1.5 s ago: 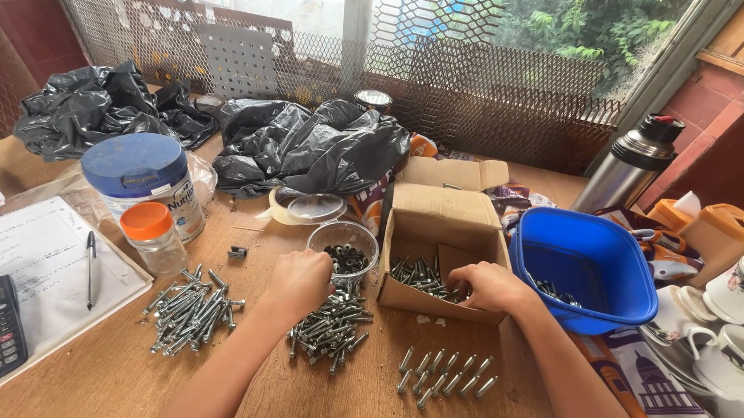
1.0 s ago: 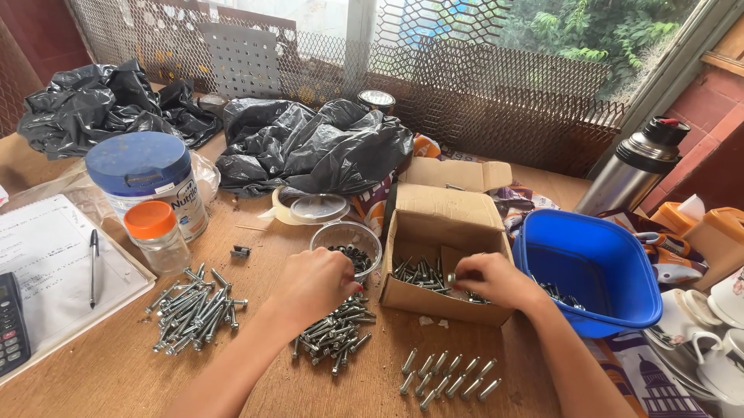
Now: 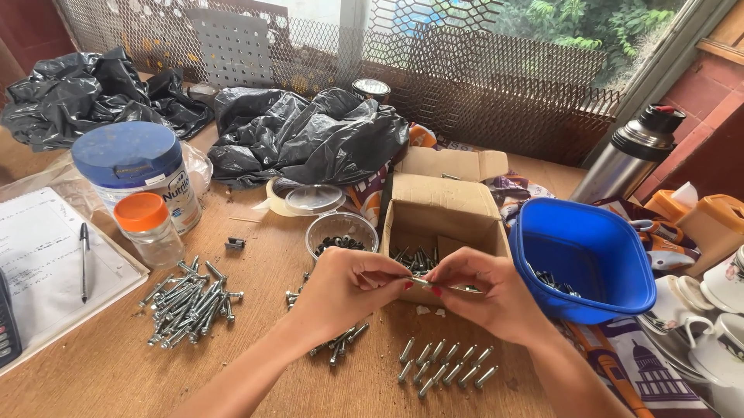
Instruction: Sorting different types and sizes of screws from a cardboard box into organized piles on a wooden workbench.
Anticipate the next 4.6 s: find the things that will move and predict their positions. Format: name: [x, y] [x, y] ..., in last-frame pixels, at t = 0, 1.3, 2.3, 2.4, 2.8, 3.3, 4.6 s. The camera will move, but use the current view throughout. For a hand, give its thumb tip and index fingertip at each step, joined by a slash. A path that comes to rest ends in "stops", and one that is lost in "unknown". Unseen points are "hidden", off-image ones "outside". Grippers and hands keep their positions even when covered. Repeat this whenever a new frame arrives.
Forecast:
silver hex-head screw: [421, 281] [409, 394] stops
silver hex-head screw: hidden hidden hidden hidden [435, 253] [442, 331] [436, 390]
left hand: [408, 286]/[415, 281] [417, 296]/[408, 302] [399, 282]/[390, 288] [398, 280]/[392, 286] [400, 283]/[395, 281] [422, 346]/[419, 348] [412, 336]/[408, 339]
right hand: [437, 293]/[433, 280] [415, 397]/[412, 391] [420, 253]/[408, 247] [419, 252]/[411, 250] [451, 252]/[445, 246] [463, 332]/[453, 321] [485, 299]/[483, 297]

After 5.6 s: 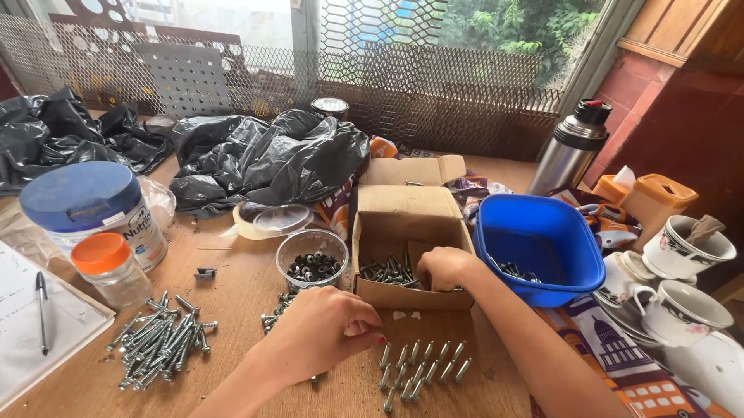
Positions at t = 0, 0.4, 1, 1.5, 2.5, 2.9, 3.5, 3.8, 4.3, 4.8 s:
silver hex-head screw: hidden hidden [389, 266] [405, 310] [429, 386] stops
silver hex-head screw: hidden hidden hidden hidden hidden hidden hidden hidden [413, 297] [346, 286]
left hand: [382, 336]/[378, 337] [381, 335]/[379, 335] [372, 283]/[387, 263] [412, 321]/[412, 312] [420, 344]/[418, 338] [408, 332]/[403, 322] [402, 326]/[399, 320] [399, 323]/[396, 317] [394, 314]/[404, 299] [336, 293]/[331, 296]
right hand: [442, 289]/[429, 291] [429, 268]/[428, 260] [414, 284]/[417, 271] [428, 316]/[421, 298] [444, 373]/[447, 376] [451, 266]/[444, 255] [438, 291]/[424, 290] [437, 291]/[428, 291] [419, 292]/[416, 282] [405, 295]/[399, 280]

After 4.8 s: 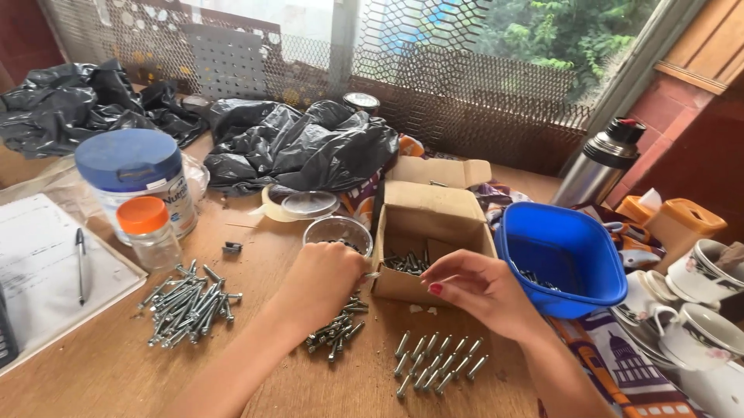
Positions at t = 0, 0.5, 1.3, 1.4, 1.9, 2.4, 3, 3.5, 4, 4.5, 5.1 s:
silver hex-head screw: hidden hidden hidden hidden [407, 251] [374, 290] hidden hidden hidden hidden hidden
silver hex-head screw: hidden hidden hidden hidden hidden hidden hidden hidden [422, 255] [406, 275] hidden
left hand: [360, 280]/[355, 282] [319, 285]/[324, 289] [320, 290]/[326, 287] [332, 296]/[330, 284] [372, 269]/[374, 266] [360, 293]/[365, 293] [310, 282]/[313, 284] [327, 295]/[317, 286] [377, 284]/[378, 278] [397, 277]/[405, 273] [319, 279]/[322, 286]
right hand: [433, 287]/[427, 272] [440, 252]/[434, 242] [430, 256]/[426, 253] [431, 254]/[427, 253] [419, 241]/[415, 225] [428, 258]/[419, 236] [453, 288]/[451, 278] [455, 279]/[452, 276] [440, 252]/[431, 238] [420, 277]/[408, 263] [438, 259]/[431, 248]

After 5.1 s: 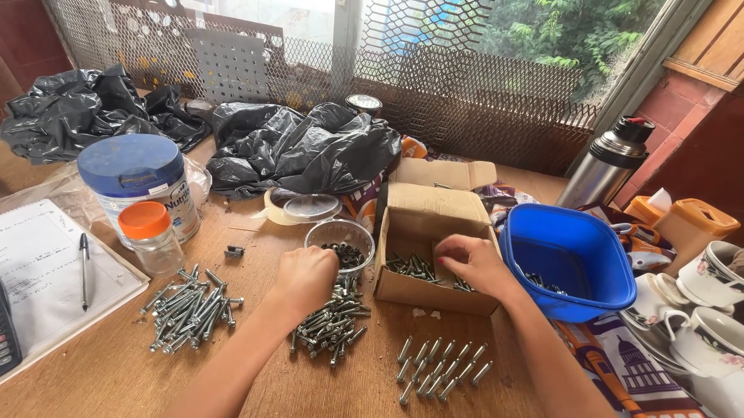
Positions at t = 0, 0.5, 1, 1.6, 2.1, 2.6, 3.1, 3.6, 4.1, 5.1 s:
silver hex-head screw: hidden hidden hidden [420, 274] [442, 333] [463, 388] stops
left hand: [322, 282]/[325, 289] [314, 290]/[316, 291] [336, 294]/[333, 288] [399, 287]/[400, 281] [416, 328]/[414, 325] [414, 333]/[410, 331] [387, 297]/[391, 297] [332, 250]/[341, 250] [340, 262]/[342, 258] [343, 260]/[349, 263]
right hand: [442, 261]/[434, 250] [443, 297]/[439, 288] [446, 274]/[440, 270] [446, 273]/[441, 259] [493, 348]/[493, 353] [480, 382]/[482, 385] [490, 349]/[493, 352] [503, 289]/[503, 286] [512, 311]/[511, 307] [490, 361]/[487, 363]

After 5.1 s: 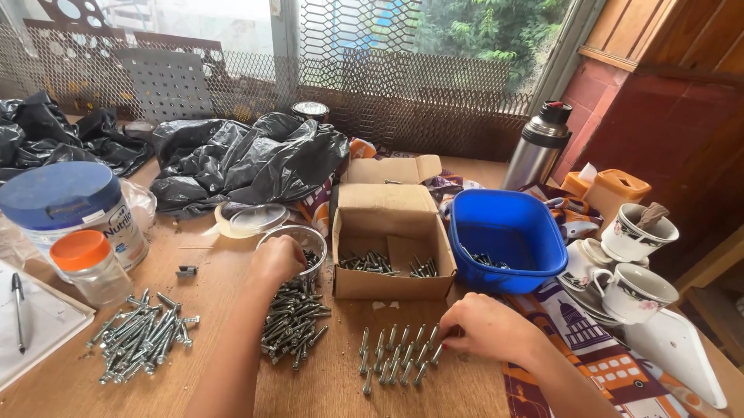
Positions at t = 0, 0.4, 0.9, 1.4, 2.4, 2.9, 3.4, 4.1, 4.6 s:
long silver hex-head screw: [438, 352] [456, 319] [464, 230] [434, 251] [435, 258] [427, 244] [426, 247] stops
left hand: [300, 267]/[307, 269] [327, 243]/[328, 231] [399, 259]/[403, 234] [392, 246]/[397, 221] [401, 263]/[406, 243] [395, 260]/[395, 234] [394, 263]/[395, 237] [395, 264]/[400, 242] [393, 262]/[396, 236]
right hand: [445, 343]/[442, 346] [471, 310]/[466, 315] [472, 216]/[467, 193] [437, 260]/[429, 247] [438, 263]/[443, 260] [461, 253]/[445, 228] [457, 247]/[443, 241] [456, 248]/[434, 246] [449, 255]/[436, 250]

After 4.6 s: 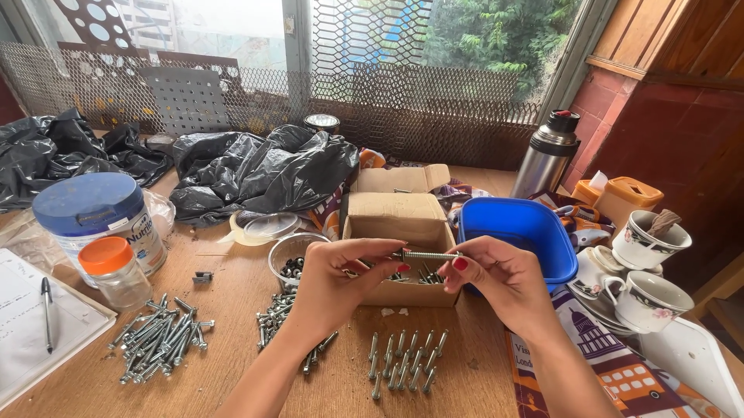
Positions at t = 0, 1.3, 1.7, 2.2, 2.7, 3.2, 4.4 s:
right hand: [457, 260]/[443, 256] [455, 253]/[434, 251] [454, 257]/[440, 254] [451, 265]/[444, 234] [456, 252]/[444, 286] [449, 263]/[441, 249] [456, 252]/[445, 295]

